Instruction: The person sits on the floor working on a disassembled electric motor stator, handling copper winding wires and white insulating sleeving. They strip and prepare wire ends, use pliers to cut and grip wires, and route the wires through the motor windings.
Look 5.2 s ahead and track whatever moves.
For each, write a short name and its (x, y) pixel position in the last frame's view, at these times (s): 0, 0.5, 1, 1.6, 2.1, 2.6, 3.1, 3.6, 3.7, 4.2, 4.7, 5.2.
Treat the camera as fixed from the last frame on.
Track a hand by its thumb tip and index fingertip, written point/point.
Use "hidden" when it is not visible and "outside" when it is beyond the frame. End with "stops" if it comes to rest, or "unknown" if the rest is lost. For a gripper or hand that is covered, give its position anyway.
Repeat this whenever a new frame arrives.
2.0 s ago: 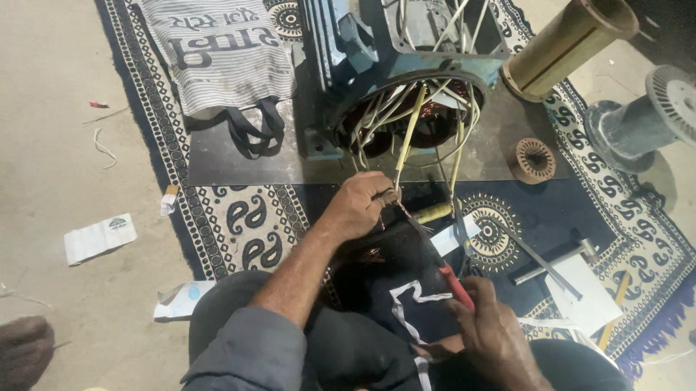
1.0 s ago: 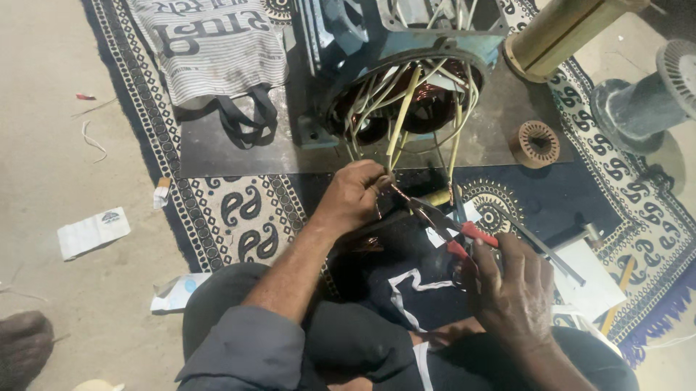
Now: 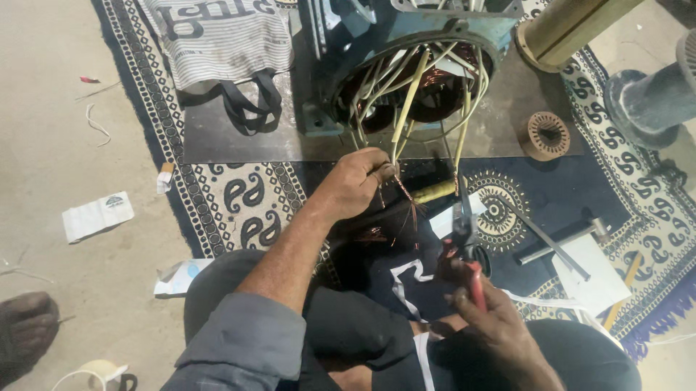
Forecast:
red-handled pliers: (463, 264) (492, 254) (463, 263) (442, 261) (443, 254) (441, 254) (447, 240) (458, 232) (467, 224) (471, 221) (457, 243) (459, 244)
right hand: (463, 296)/(452, 278) (499, 310)/(487, 294) (459, 294)/(440, 292) (445, 294)/(438, 292) (450, 286)/(442, 290) (456, 279)/(440, 279) (444, 291)/(455, 240) (462, 265)/(482, 225) (476, 256)/(484, 227) (498, 259)/(507, 241) (468, 282)/(475, 292) (474, 273)/(467, 269)

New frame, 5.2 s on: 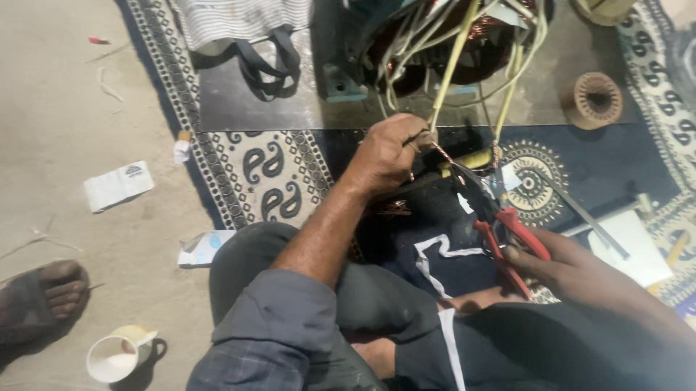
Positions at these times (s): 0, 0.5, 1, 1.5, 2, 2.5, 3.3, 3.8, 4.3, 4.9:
red-handled pliers: (494, 218) (495, 216) (519, 193) (518, 187) (512, 207) (480, 221) (442, 244) (393, 216) (339, 153) (317, 147)
thick yellow-sleeved lead with twisted copper end: (438, 102) (443, 101) (439, 99) (438, 98) (439, 103) (422, 102) (403, 89) (359, 32) (377, 44) (367, 54)
left hand: (424, 138)/(426, 137) (431, 135)/(428, 141) (430, 135)/(429, 137) (428, 134)/(429, 141) (427, 137)/(429, 135) (399, 119)/(392, 120) (398, 146)/(395, 163) (289, 67)/(293, 65) (313, 92)/(302, 98) (297, 104)/(287, 106)
right hand: (511, 249)/(501, 244) (500, 277)/(499, 244) (535, 244)/(564, 175) (537, 214)/(546, 176) (517, 248)/(538, 220) (478, 262)/(485, 231) (455, 283)/(451, 249) (396, 249)/(372, 235) (348, 186)/(313, 174) (323, 188)/(305, 166)

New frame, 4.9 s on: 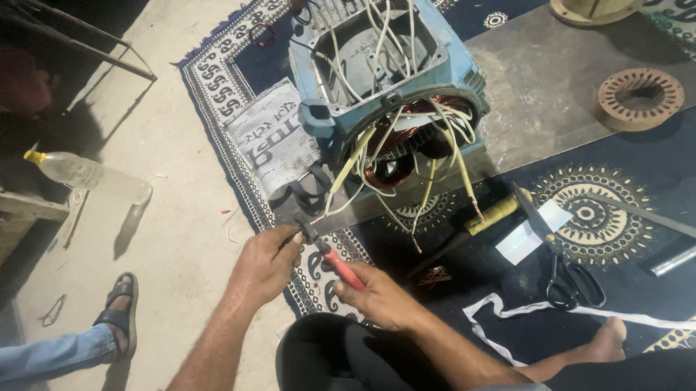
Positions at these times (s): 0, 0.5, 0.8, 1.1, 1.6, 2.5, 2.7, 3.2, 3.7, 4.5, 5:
red-handled pliers: (329, 255) (328, 257) (332, 263) (333, 265) (333, 270) (507, 264) (556, 251) (558, 251) (474, 262) (468, 294) (458, 263)
thick yellow-sleeved lead with twisted copper end: (334, 189) (340, 193) (340, 193) (340, 193) (340, 193) (340, 193) (340, 193) (340, 193) (340, 193) (383, 194) (386, 192)
left hand: (299, 237)/(300, 236) (303, 237)/(297, 244) (307, 244)/(297, 255) (310, 244)/(299, 254) (313, 244)/(303, 256) (401, 290)/(409, 285) (435, 281)/(437, 272) (424, 279)/(434, 262) (366, 231)/(380, 241) (386, 213)/(396, 213) (389, 210)/(405, 217)
right hand: (335, 287)/(329, 269) (335, 283)/(334, 257) (333, 291)/(335, 306) (328, 303)/(328, 302) (329, 301)/(335, 296) (494, 288)/(472, 275) (538, 272)/(509, 263) (540, 270)/(511, 267) (465, 285)/(464, 291) (468, 329)/(472, 298) (479, 311)/(466, 266)

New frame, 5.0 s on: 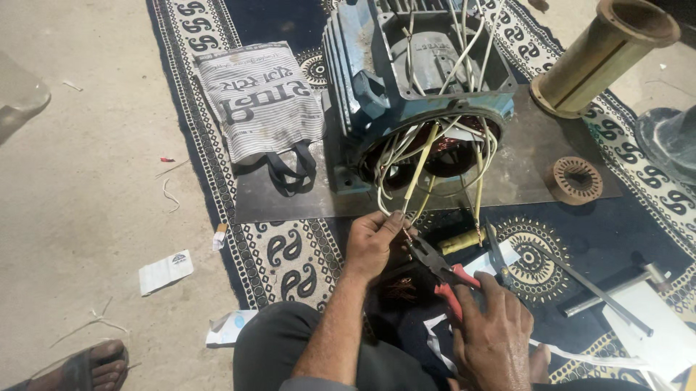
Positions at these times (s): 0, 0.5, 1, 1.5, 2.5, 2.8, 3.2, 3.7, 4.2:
red-handled pliers: (448, 279) (431, 292) (445, 306) (441, 289) (447, 284) (440, 289) (431, 296) (434, 289) (439, 283)
thick yellow-sleeved lead with twisted copper end: (408, 194) (411, 198) (409, 197) (407, 197) (395, 192) (391, 187) (391, 187) (406, 197) (408, 200)
left hand: (399, 213)/(409, 224) (400, 215)/(408, 227) (399, 214)/(410, 227) (398, 215)/(406, 226) (378, 226)/(384, 239) (371, 255)/(379, 276) (359, 205)/(386, 220) (395, 216)/(403, 226) (398, 217)/(405, 224)
right hand: (457, 326)/(458, 283) (441, 320)/(431, 330) (442, 343)/(446, 309) (442, 325)/(446, 303) (439, 304)/(424, 317) (431, 319)/(422, 326) (427, 339)/(435, 301) (432, 332)/(441, 290) (444, 330)/(448, 286)

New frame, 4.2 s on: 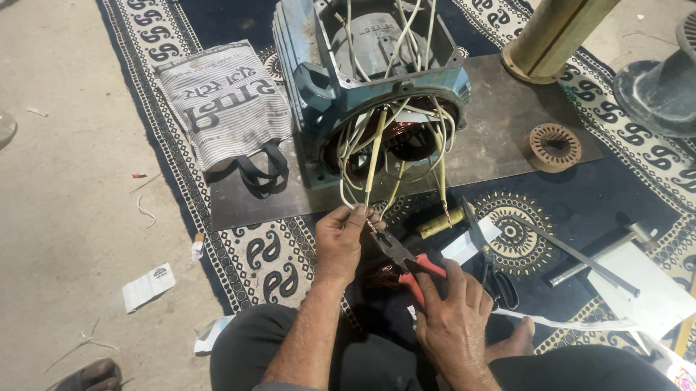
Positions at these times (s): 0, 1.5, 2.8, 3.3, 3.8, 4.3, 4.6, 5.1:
red-handled pliers: (412, 267) (401, 284) (442, 257) (445, 257) (405, 277) (386, 285) (389, 278) (385, 272)
thick yellow-sleeved lead with twisted copper end: (368, 189) (365, 188) (346, 180) (347, 180) (347, 180) (362, 189) (368, 188) (362, 182)
left hand: (362, 207)/(371, 212) (358, 207)/(370, 216) (333, 208)/(346, 217) (341, 237)/(350, 250) (320, 210)/(344, 217) (359, 209)/(367, 216) (364, 211)/(371, 216) (365, 201)/(374, 212)
right hand: (421, 314)/(420, 270) (413, 319)/(397, 314) (433, 284)/(420, 288) (436, 278)/(423, 284) (403, 318)/(405, 312) (390, 325)/(384, 305) (396, 311)/(386, 309) (384, 294)/(378, 304)

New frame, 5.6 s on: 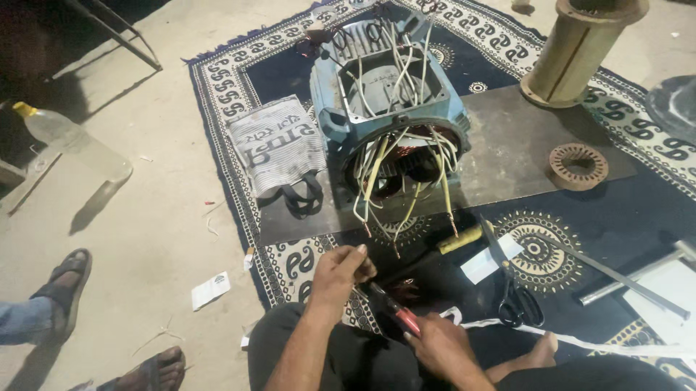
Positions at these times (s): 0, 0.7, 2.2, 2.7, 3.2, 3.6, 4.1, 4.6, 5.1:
red-handled pliers: (400, 313) (400, 326) stops
thick yellow-sleeved lead with twisted copper end: (368, 194) (321, 174) (335, 183) stops
thin yellow-sleeved lead wire: (412, 204) (412, 204) (410, 207) (407, 196) (401, 220) (407, 212) (433, 204) stops
left hand: (364, 247)/(367, 257) (311, 170)/(326, 181) (397, 268)/(391, 232) (366, 253)/(359, 244) (351, 237)/(356, 234) (353, 232)/(359, 232) (381, 237)/(391, 230) (387, 230)/(395, 229) (373, 233)/(382, 230)
right hand: (403, 332)/(414, 325) (400, 348)/(411, 330) (414, 279)/(415, 274) (395, 199)/(390, 201) (386, 220)/(383, 217) (389, 242)/(392, 230) (415, 242)/(414, 234) (414, 237)/(411, 228) (406, 238)/(406, 229)

